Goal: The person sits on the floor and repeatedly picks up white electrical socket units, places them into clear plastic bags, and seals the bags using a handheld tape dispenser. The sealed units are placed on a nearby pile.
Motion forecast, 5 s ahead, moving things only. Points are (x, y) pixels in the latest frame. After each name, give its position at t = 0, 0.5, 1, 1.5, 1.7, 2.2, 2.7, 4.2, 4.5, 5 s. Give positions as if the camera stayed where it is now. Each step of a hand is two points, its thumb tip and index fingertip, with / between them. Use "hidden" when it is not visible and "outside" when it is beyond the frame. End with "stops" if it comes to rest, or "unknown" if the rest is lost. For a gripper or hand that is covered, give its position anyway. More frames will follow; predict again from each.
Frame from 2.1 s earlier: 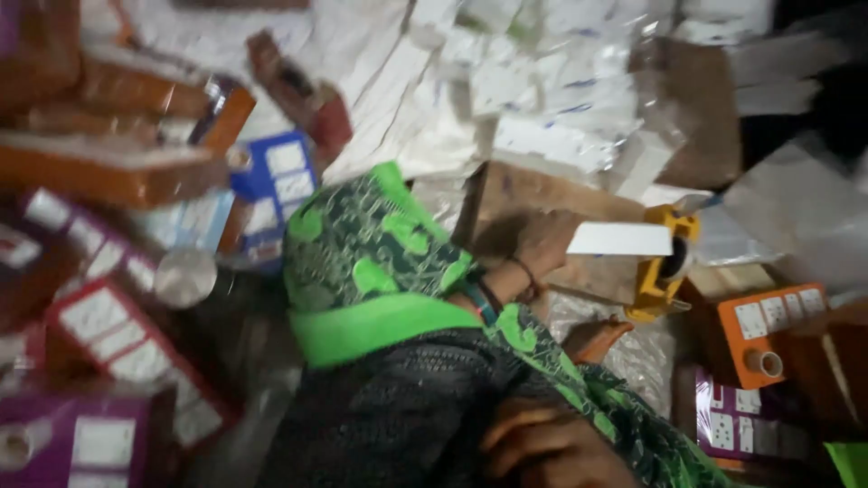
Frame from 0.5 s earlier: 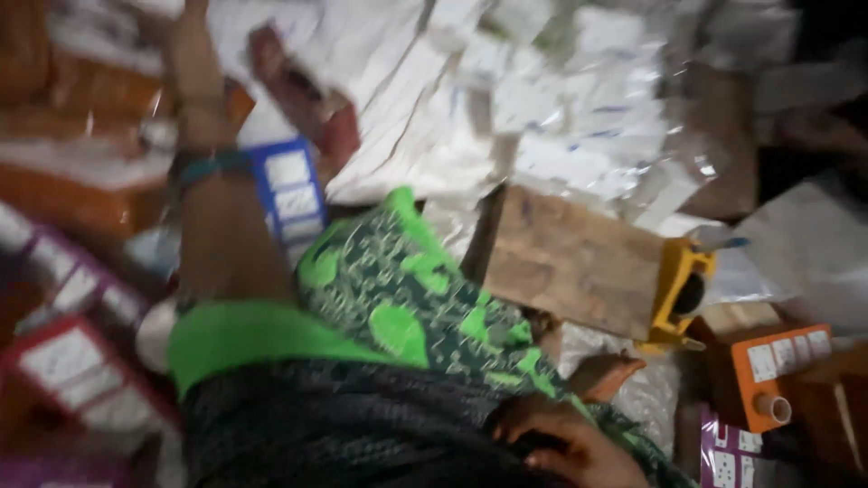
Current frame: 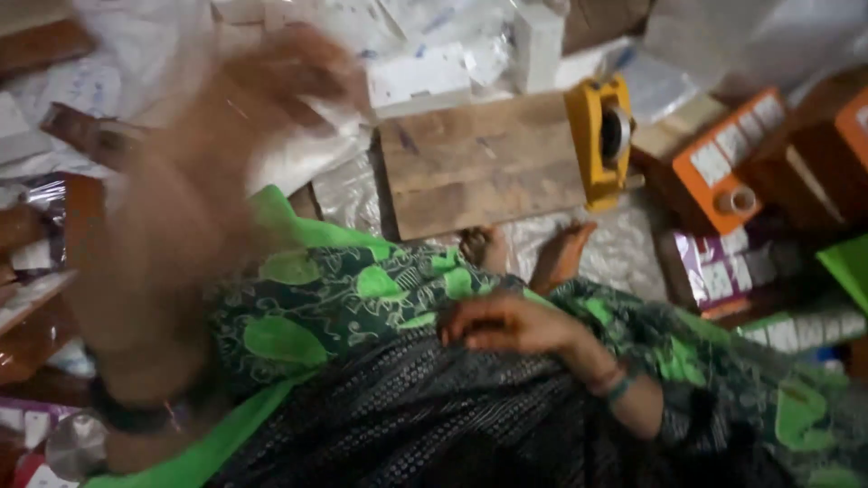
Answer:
white socket unit in clear plastic bag: (418, 79) (418, 79) (418, 79) (418, 79) (418, 79) (431, 81) (614, 150) (505, 178) (508, 174) (507, 155)
left hand: (268, 220)/(266, 119) outside outside unknown
right hand: (468, 350)/(457, 342) (490, 252)/(483, 242) (488, 249)/(481, 246) (488, 243)/(483, 248) (489, 245)/(485, 250) (493, 232)/(486, 235) (620, 176)/(611, 153) (502, 217)/(515, 155) (503, 208)/(518, 151) (488, 192)/(488, 160)

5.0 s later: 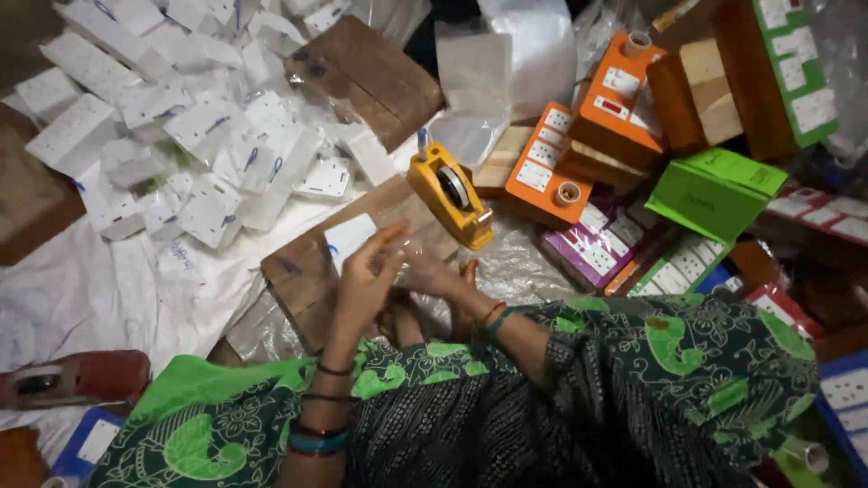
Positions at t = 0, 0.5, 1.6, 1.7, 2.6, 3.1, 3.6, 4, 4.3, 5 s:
white socket unit in clear plastic bag: (358, 244) (350, 239) (419, 238) (433, 223) (455, 227) (468, 254) (467, 231) (469, 236) (471, 244) (483, 227)
left hand: (395, 260)/(395, 232) (358, 257)/(366, 244) (387, 237)/(395, 228) (398, 231)/(405, 225) (420, 246)/(421, 245) (436, 267)/(436, 262) (429, 244)/(432, 244) (426, 249)/(443, 244) (430, 257)/(445, 244) (437, 246)/(438, 243)
right hand: (383, 274)/(369, 248) (373, 279)/(367, 243) (428, 250)/(423, 192) (449, 224)/(445, 175) (483, 185)/(468, 183) (488, 199)/(479, 201) (503, 175)/(480, 180) (504, 184)/(481, 183) (512, 191)/(487, 189) (529, 171)/(501, 170)

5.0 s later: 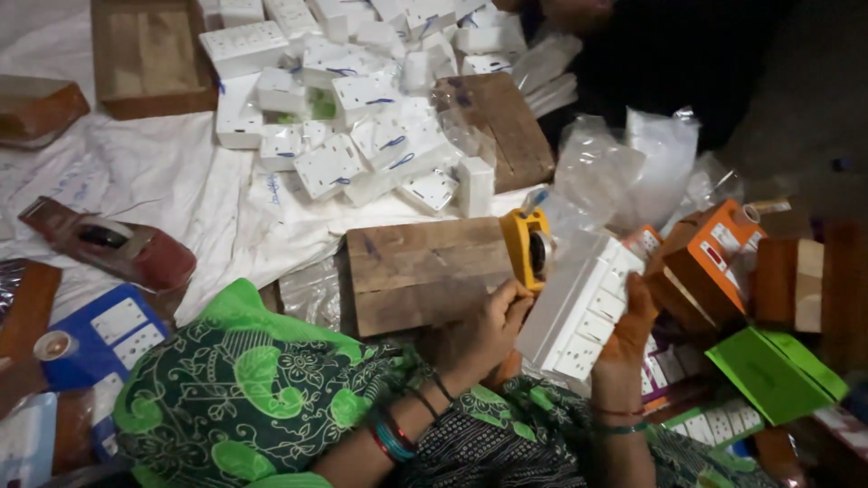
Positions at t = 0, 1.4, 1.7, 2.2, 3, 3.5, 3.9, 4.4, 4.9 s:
white socket unit in clear plastic bag: (580, 308) (548, 343) (552, 344) (560, 344) (561, 334) (586, 323) (574, 296) (519, 257) (486, 240)
left hand: (528, 304)/(528, 301) (493, 343)/(518, 343) (504, 348)/(523, 338) (515, 345)/(533, 339) (507, 334)/(511, 335) (534, 351)/(538, 332) (524, 322)/(535, 297) (498, 300)/(501, 282) (475, 277)/(474, 262)
right hand: (635, 278)/(606, 264) (608, 315)/(577, 278) (612, 313)/(582, 284) (621, 312)/(592, 291) (618, 298)/(600, 285) (628, 296)/(607, 286) (617, 271)/(607, 263) (530, 285)/(531, 261) (492, 298)/(512, 263)

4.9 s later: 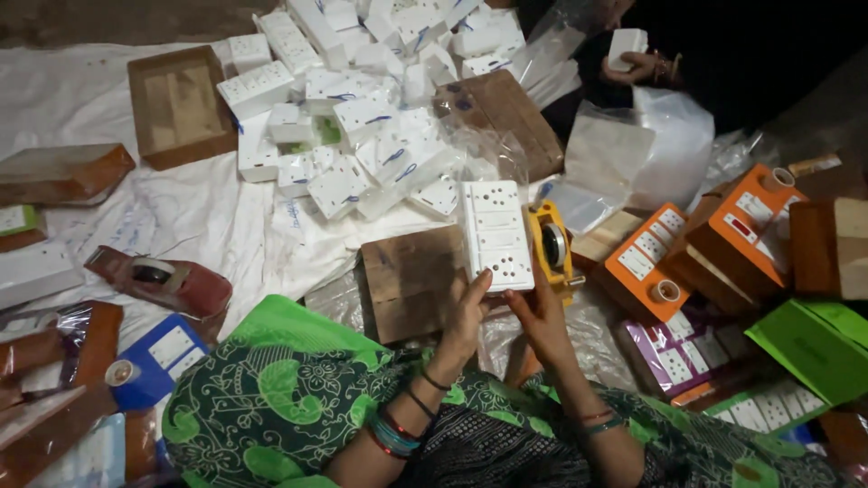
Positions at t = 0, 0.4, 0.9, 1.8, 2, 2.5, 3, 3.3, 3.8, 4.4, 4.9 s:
white socket unit in clear plastic bag: (496, 236) (492, 255) (503, 279) (510, 277) (516, 278) (523, 313) (473, 296) (497, 300) (502, 281) (504, 280) (498, 279)
left hand: (488, 274)/(488, 259) (485, 271)/(502, 287) (503, 288)/(504, 323) (480, 258)/(482, 269) (484, 254)/(480, 260) (551, 333)/(528, 271) (526, 309)/(523, 304) (459, 251)/(472, 265) (445, 246)/(465, 259) (456, 240)/(463, 255) (493, 395)/(524, 347)
right hand: (508, 293)/(526, 256) (524, 284)/(532, 268) (543, 275)/(543, 273) (538, 281)/(542, 282) (555, 278)/(558, 277) (595, 282)/(603, 278) (546, 306)/(548, 301) (538, 314)/(539, 273) (553, 272)/(552, 262) (555, 261)/(554, 263) (548, 271)/(548, 272)

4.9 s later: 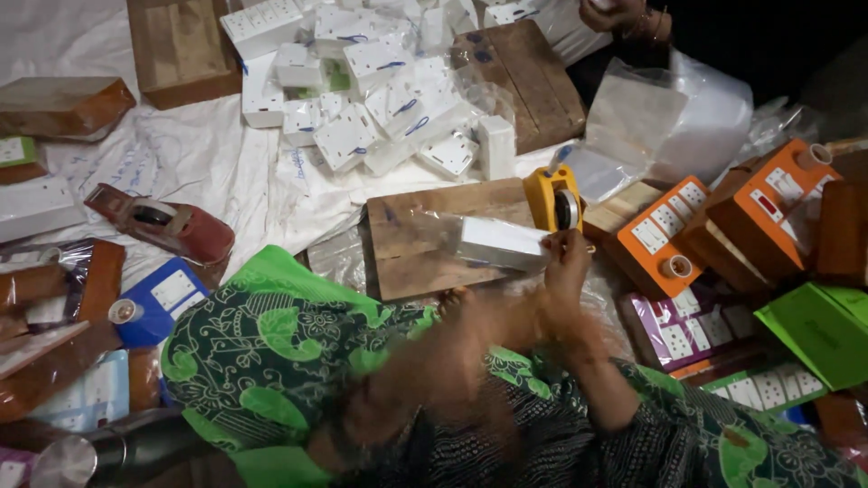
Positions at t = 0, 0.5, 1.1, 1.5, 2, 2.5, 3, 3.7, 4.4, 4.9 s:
left hand: (493, 356)/(528, 311) outside (534, 260)/(544, 234) (483, 235)/(482, 231) (475, 227)/(475, 224) (484, 239)/(483, 232) (483, 241)/(486, 237) (476, 257)/(486, 236) (483, 239)/(493, 225) (480, 250)/(491, 233)
right hand: (556, 239)/(556, 240) (546, 247)/(549, 245) (542, 246)/(547, 240) (552, 247)/(553, 248) (554, 246)/(557, 247) (563, 229)/(568, 225) (549, 235)/(555, 232) (564, 236)/(567, 235) (577, 223)/(585, 217) (569, 226)/(573, 229)

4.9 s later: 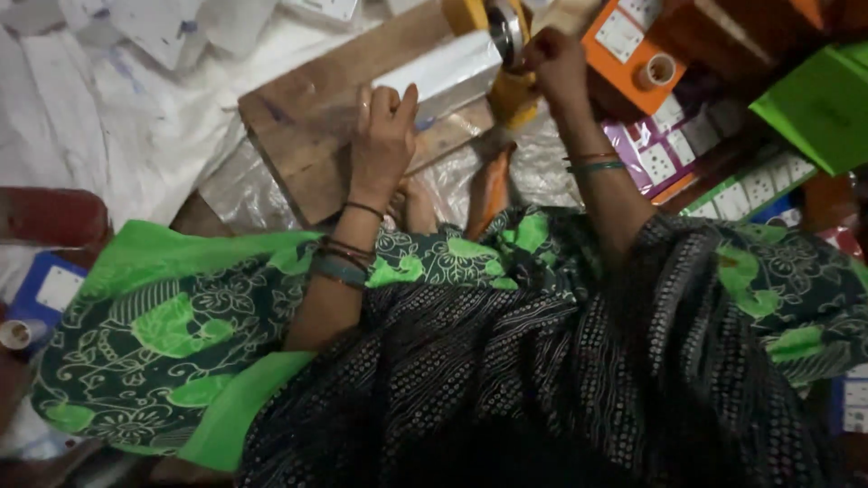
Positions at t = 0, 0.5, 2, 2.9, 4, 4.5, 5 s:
white socket unit in clear plastic bag: (437, 81) (437, 78) (437, 63) (447, 58) (413, 109) stops
left hand: (408, 113)/(415, 87) (409, 99)/(410, 81) (423, 99)/(418, 58) (406, 80)/(391, 30) (396, 129)/(363, 99) (441, 100)/(443, 57) (437, 99)/(453, 61)
right hand: (514, 44)/(520, 47) (532, 97)/(528, 96) (422, 83)/(449, 69) (410, 128)/(397, 63) (463, 100)/(448, 37) (475, 106)/(466, 44) (539, 33)/(540, 33)

